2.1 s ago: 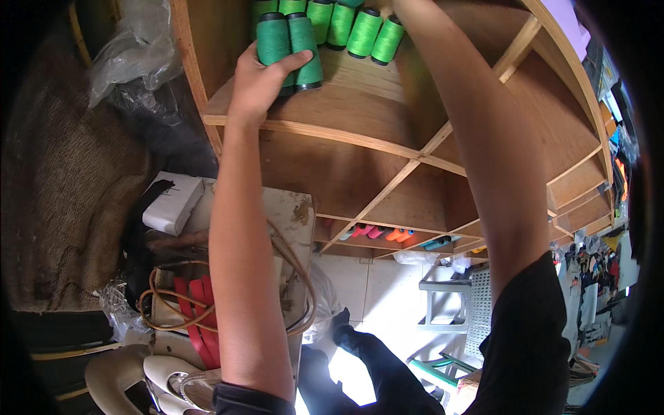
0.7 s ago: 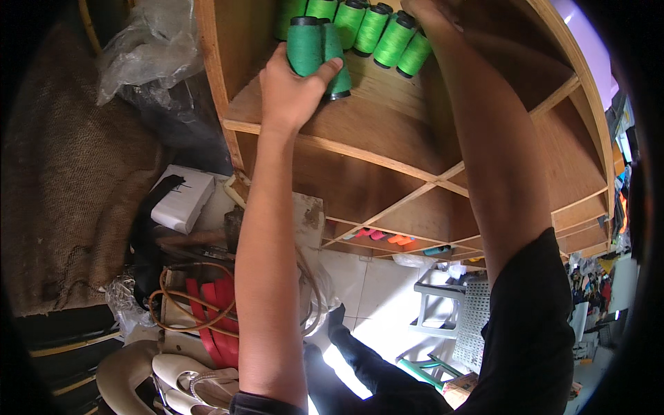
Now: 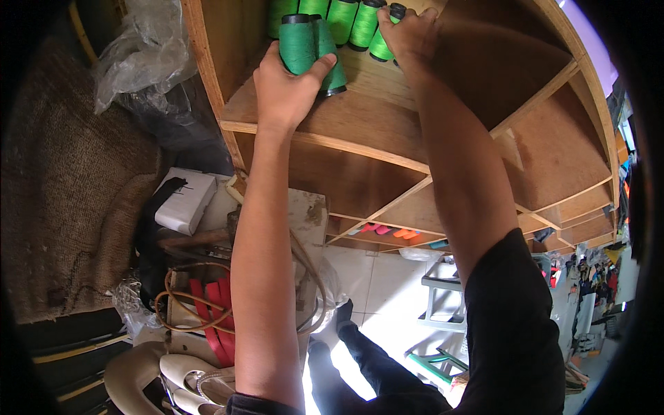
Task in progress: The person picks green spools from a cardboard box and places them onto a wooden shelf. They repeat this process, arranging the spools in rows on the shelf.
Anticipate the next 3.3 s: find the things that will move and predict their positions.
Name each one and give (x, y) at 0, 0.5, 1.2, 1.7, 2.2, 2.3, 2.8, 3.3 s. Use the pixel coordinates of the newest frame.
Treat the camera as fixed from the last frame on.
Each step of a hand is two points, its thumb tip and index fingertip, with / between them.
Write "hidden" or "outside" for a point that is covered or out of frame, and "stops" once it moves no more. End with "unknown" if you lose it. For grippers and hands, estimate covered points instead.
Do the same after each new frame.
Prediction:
pair of dark green spools: (309, 52) (312, 51) (301, 44) (311, 47) (307, 48) (307, 47) (307, 47) (271, 43)
pair of lime green spools: (388, 41) (373, 46) (398, 88) (410, 87) stops
lime green spool: (341, 20) (341, 20) (341, 20) (341, 20) (341, 20) (341, 20) (343, 27) (345, 52)
left hand: (331, 57)/(307, 53) (332, 53)/(306, 44) (325, 55)/(294, 49) (323, 65)/(292, 42) (318, 73)/(283, 49) (318, 75)/(284, 49) (318, 73)/(283, 50) (303, 53)/(265, 45)
right hand: (381, 10)/(406, 12) outside/(415, 9) (387, 44)/(412, 48) outside/(422, 6) (346, 12)/(358, 5) (339, 10)/(352, 3) (329, 9)/(352, 3) (338, 17)/(352, 14)

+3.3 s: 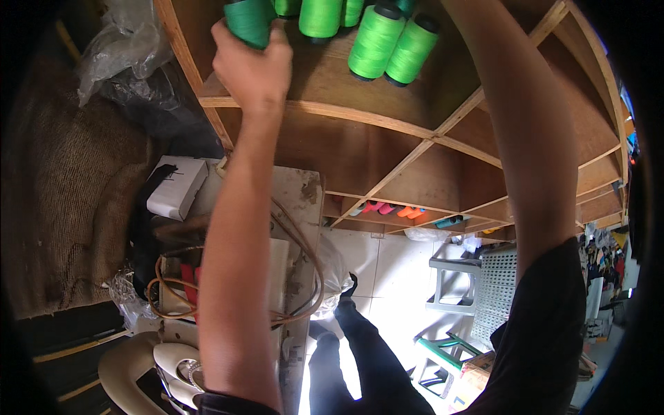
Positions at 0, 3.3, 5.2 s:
pair of dark green spools: (249, 19) (235, 37) (232, 33)
lime green spool: (321, 17) (301, 47) (301, 47)
lime green spool: (287, 6) (359, 23) (359, 25)
lime green spool: outside outside (278, 17)
left hand: (281, 25)/(243, 22) (265, 45)/(237, 37) (256, 45)/(219, 23)
right hand: outside (346, 3)/(355, 7) (279, 1)/outside

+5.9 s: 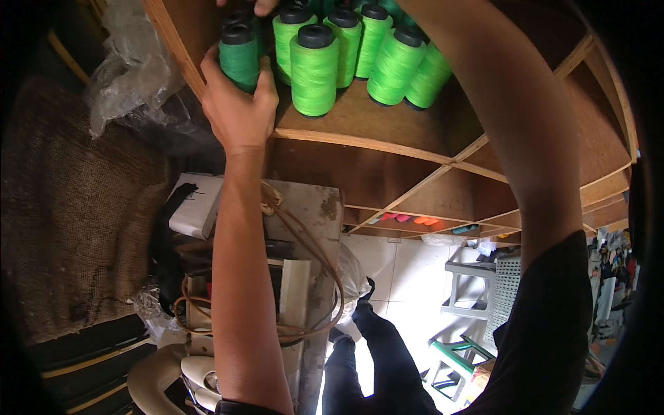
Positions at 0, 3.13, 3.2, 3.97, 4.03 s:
left hand: (263, 62)/(220, 48) (253, 78)/(222, 65) (260, 71)/(230, 59) (286, 147)/(246, 133) (374, 225)/(341, 213)
right hand: (256, 15)/(225, 5) outside outside (415, 408)/(415, 409) (423, 409)/(422, 409)

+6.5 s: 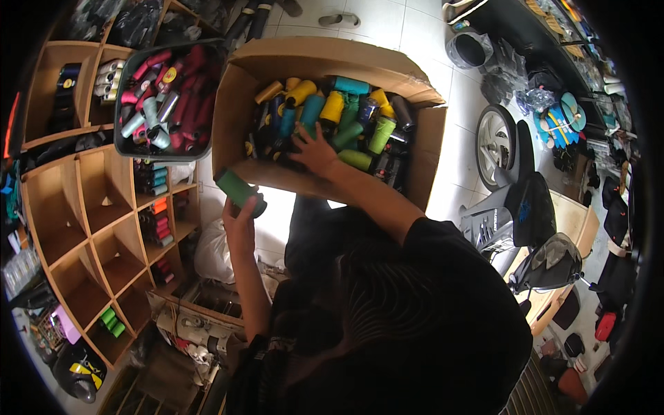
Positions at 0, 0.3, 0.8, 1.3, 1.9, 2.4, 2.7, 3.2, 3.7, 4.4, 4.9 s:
green spool: (240, 192) (239, 180) (268, 158) (266, 153) (261, 155) (263, 155) (260, 158) (228, 163) (285, 162) stops
yellow-green spool: (355, 160) (355, 160) (355, 160) (355, 160) (355, 160) (355, 160) (355, 160) (355, 160) (355, 160) (355, 160) (381, 145)
grey wrapped spool: hidden (323, 113) (331, 95) stops
left hand: (249, 197)/(242, 183) (253, 180)/(247, 169) (281, 166)/(280, 155) (281, 161)/(278, 151) (276, 160)/(271, 153) (279, 161)/(272, 153) (274, 161)/(268, 154) (242, 160)/(234, 153) (298, 167)/(295, 160) stops
right hand: (301, 167)/(289, 152) (337, 128)/(340, 106) (319, 174)/(308, 165) (358, 148)/(359, 134) (345, 168)/(348, 158) (334, 188)/(345, 175) (329, 190)/(340, 174) (338, 182)/(347, 163) (333, 186)/(341, 167) (344, 141)/(361, 128) (343, 153)/(361, 134)

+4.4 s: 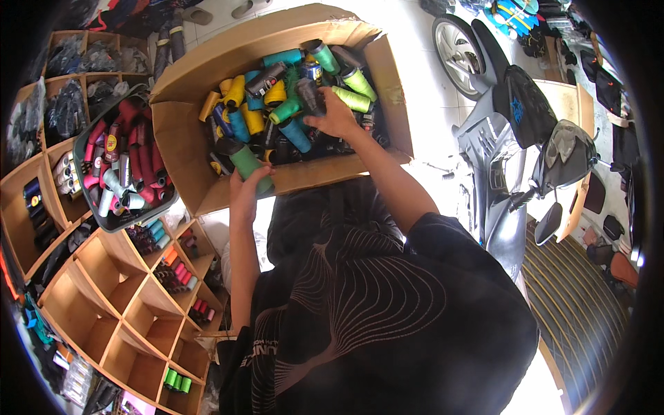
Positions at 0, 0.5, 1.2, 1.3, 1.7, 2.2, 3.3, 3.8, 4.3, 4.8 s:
green spool: (250, 168) (254, 170) (248, 167) (247, 165) (247, 167) (246, 164) (264, 185) (251, 241) (246, 269) (250, 257)
green spool: (323, 56) (323, 56) (323, 56) (323, 56) (323, 56) (323, 56) (323, 56) (323, 56) (322, 48) (338, 57)
yellow-green spool: (352, 100) (342, 106) (326, 152) stops
left hand: (265, 168)/(261, 162) (269, 171)/(264, 162) (267, 170)/(261, 161) (267, 168)/(260, 159) (264, 167)/(257, 157) (263, 165)/(256, 157) (257, 188)/(257, 171) (240, 248)/(244, 229) (246, 271)/(235, 256) (238, 263)/(242, 243)
right hand: (303, 119)/(315, 97) (308, 130)/(318, 103) (344, 108)/(348, 84) (349, 114)/(352, 93) (331, 117)/(344, 97) (293, 165)/(295, 138) (334, 98)/(336, 84) (304, 166)/(300, 159) (331, 73)/(322, 63) (346, 48)/(330, 39)

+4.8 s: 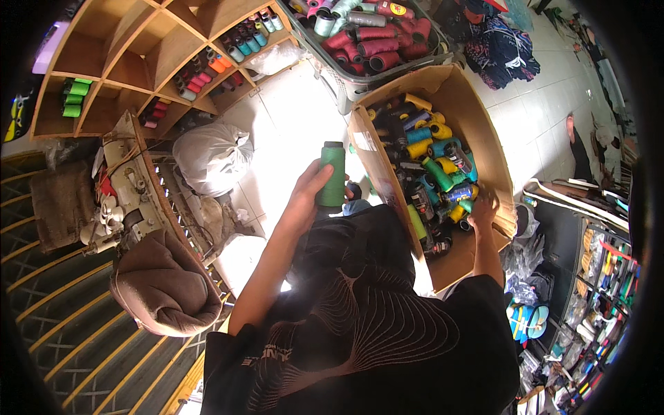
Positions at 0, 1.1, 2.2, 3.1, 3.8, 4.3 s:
green spool: (331, 175) (364, 186) (365, 203) (354, 201) (344, 195) (346, 192)
green spool: (468, 205) (405, 189) (409, 205) (397, 196) (388, 192) (391, 190)
slim bright green spool: (438, 174) (438, 174) (385, 188) (381, 190) (372, 184) (374, 184)
tangled green spool: (451, 178) (451, 178) (451, 178) (454, 189) (474, 220) (494, 240)
left hand: (329, 164)/(338, 162) (369, 181)/(381, 179) (361, 208)/(387, 179) (357, 207)/(382, 178) (348, 199)/(372, 171) (349, 194)/(371, 170)
right hand: (474, 209)/(478, 196) (411, 196)/(414, 184) (387, 210)/(392, 198) (438, 198)/(448, 199) (458, 233)/(472, 214) (502, 229)/(496, 228)

